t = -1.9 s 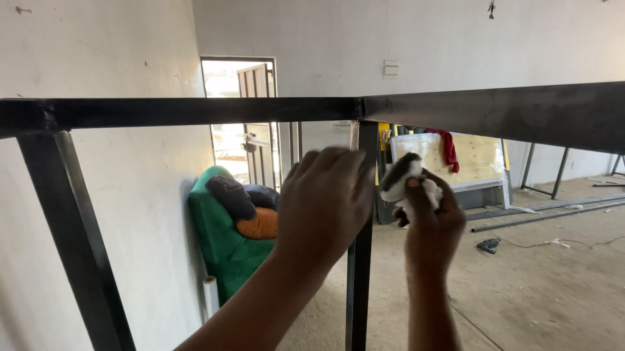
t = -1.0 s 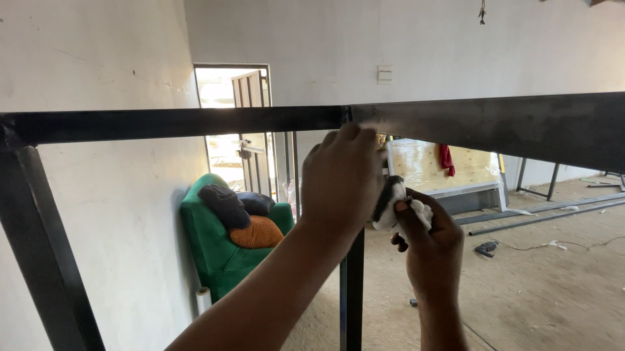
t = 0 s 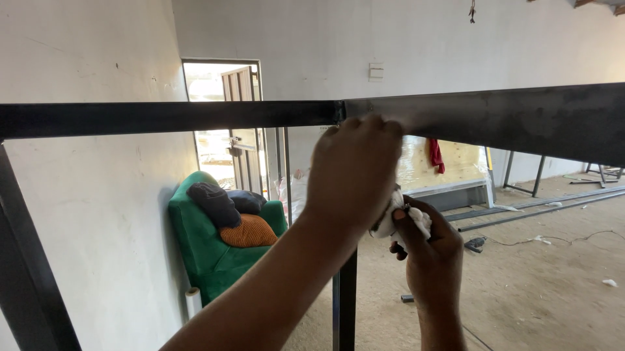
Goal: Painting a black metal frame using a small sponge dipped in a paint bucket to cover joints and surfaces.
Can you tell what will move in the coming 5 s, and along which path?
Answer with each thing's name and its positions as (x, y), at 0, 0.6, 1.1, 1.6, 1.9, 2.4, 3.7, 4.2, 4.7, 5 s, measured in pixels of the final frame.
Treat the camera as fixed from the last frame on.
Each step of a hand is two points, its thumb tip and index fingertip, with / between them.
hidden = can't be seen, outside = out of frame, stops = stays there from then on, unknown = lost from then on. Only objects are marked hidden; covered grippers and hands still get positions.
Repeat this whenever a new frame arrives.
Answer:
white sponge with black paint: (396, 216) (379, 199) (382, 200) (310, 178) (311, 141) (303, 147) hidden (295, 320) outside outside
left hand: (375, 151)/(387, 148) (313, 176)/(317, 164) (283, 193)/(289, 140) (271, 186)/(265, 160) (275, 202)/(271, 177) (269, 219)/(267, 190) (270, 249)/(268, 227) (156, 311)/(170, 290) outside outside
right hand: (398, 213)/(394, 208) (387, 205)/(386, 186) (395, 199)/(378, 209) (311, 183)/(322, 166) (311, 148)/(330, 134) (303, 160)/(315, 141) (326, 157)/(310, 173) (290, 301)/(308, 305) outside outside

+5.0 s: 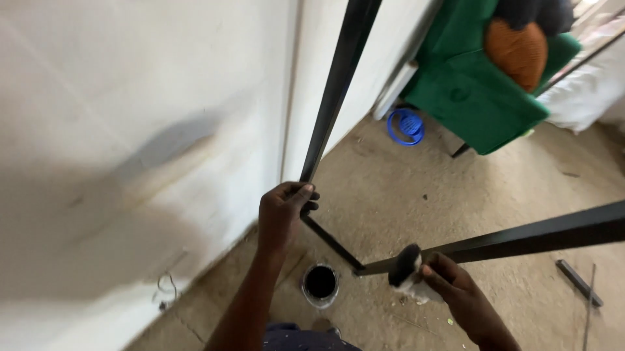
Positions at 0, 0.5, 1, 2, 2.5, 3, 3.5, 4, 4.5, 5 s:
white sponge with black paint: (410, 272) (340, 299) (323, 283) (317, 276) (317, 281) (311, 281) (313, 283) (312, 284) (315, 279) (317, 277)
left hand: (310, 187)/(313, 190) (313, 271)/(316, 280) (306, 272)/(309, 269) (312, 277)/(312, 280) (300, 276)/(303, 281) stops
right hand: (423, 268)/(423, 281) (341, 296)/(342, 293) (323, 281)/(328, 279) (316, 274)/(318, 274) (320, 276)/(319, 278) (313, 279)/(310, 280) (319, 277)/(315, 281) (314, 276)/(313, 281) (313, 276)/(321, 276) (316, 276)/(319, 279)

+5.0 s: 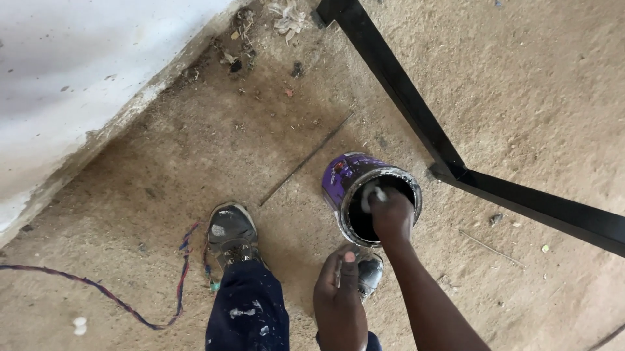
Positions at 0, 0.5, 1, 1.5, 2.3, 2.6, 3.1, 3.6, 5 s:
white sponge with black paint: (372, 197) (365, 223) (372, 221) (371, 246) (367, 220) (336, 116) (314, 34) outside (302, 145)
left hand: (347, 252)/(352, 244) (350, 251)/(359, 243) (341, 249)/(350, 242) (339, 251)/(350, 246) (324, 227)/(340, 222) (304, 190)/(315, 180) (275, 18)/(263, 15) outside (214, 117)/(215, 114)
right hand: (372, 196)/(374, 201) (366, 211)/(361, 217) (373, 208)/(377, 217) (366, 229)/(370, 242) (374, 202)/(353, 212) (329, 136)/(329, 124) (312, 27)/(310, 19) outside (299, 146)/(319, 133)

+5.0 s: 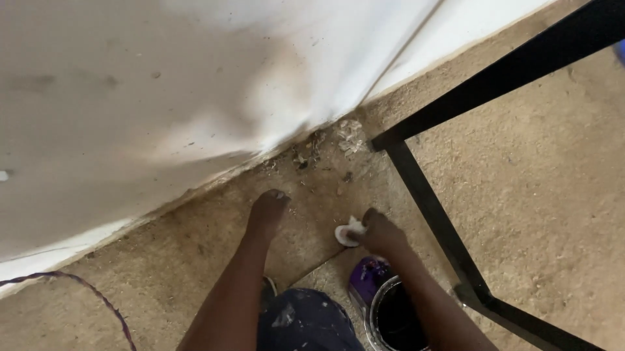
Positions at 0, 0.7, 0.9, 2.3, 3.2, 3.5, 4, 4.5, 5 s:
white sponge with black paint: (349, 233) (403, 222) (431, 216) (375, 213) (404, 226) (395, 232) (383, 205) (420, 206) (408, 202)
thin metal rod: (317, 266) (317, 266) (317, 266) (317, 266) (342, 258) (334, 248) outside outside outside
left hand: (287, 197)/(284, 195) (310, 188)/(308, 174) (274, 219)/(282, 207) (286, 246)/(286, 241) (326, 269)/(326, 261) (330, 249)/(326, 244) (247, 293)/(252, 273) (245, 329)/(246, 307) (271, 315)/(274, 308)
right hand: (348, 233)/(363, 227) (407, 215)/(394, 199) (475, 225)/(414, 186) (375, 218)/(381, 222) (413, 231)/(407, 232) (405, 235)/(403, 237) (400, 216)/(392, 222) (438, 212)/(402, 211) (434, 210)/(400, 199)

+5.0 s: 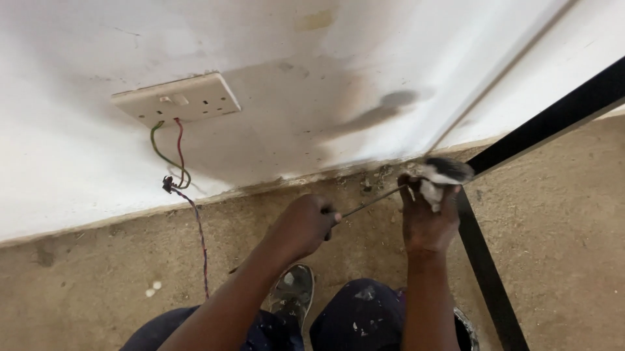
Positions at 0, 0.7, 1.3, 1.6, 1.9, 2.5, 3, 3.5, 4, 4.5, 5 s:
white sponge with black paint: (442, 176) (397, 172) (377, 172) (380, 174) (371, 181) (386, 180) (388, 185) (383, 181) (368, 188) (379, 191) (398, 190)
thin metal rod: (327, 224) (296, 227) (289, 221) (289, 230) (301, 229) (295, 227) (299, 219) (311, 216) (321, 208) (314, 205) (296, 229)
left hand: (335, 216)/(335, 223) (338, 207)/(336, 203) (332, 195)/(336, 186) (334, 197)/(339, 192) (354, 193)/(363, 188) (342, 195)/(347, 191) (337, 195)/(339, 192) (346, 192)/(347, 190) (358, 177)/(359, 171) (355, 175)/(356, 171) (360, 196)/(363, 192)
right hand: (459, 183)/(437, 175) (410, 178)/(387, 169) (371, 182)/(390, 176) (377, 184)/(393, 181) (360, 191)/(371, 186) (397, 187)/(400, 182) (398, 190)/(398, 182) (378, 188)/(387, 184) (357, 196)/(363, 193) (385, 194)/(390, 183) (407, 199)/(407, 190)

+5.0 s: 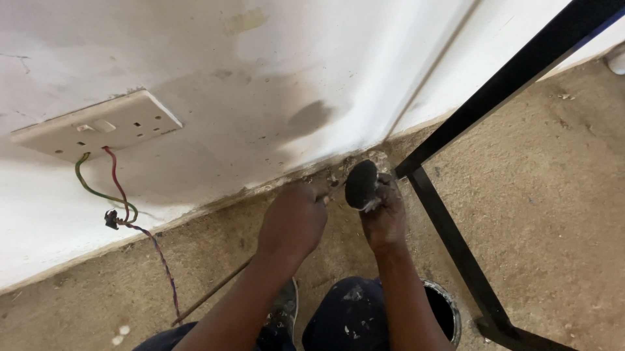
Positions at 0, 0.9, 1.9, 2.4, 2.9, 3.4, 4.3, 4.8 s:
white sponge with black paint: (362, 186) (367, 175) (441, 315) (409, 340) (399, 321) (402, 311) (409, 300) (414, 319)
thin metal rod: (264, 249) (304, 225) (359, 253) stops
left hand: (325, 201)/(328, 195) (331, 197)/(330, 192) (387, 287)/(384, 289) (398, 288)/(385, 287) (388, 283)/(379, 286) (387, 278)/(383, 282) (391, 255)/(386, 249) (400, 268)/(400, 277)
right hand: (372, 194)/(371, 185) (363, 188)/(370, 184) (446, 321)/(442, 312) (417, 318)/(404, 326) (402, 306)/(392, 306) (410, 301)/(406, 303) (409, 298)/(412, 307) (420, 307)/(418, 313)

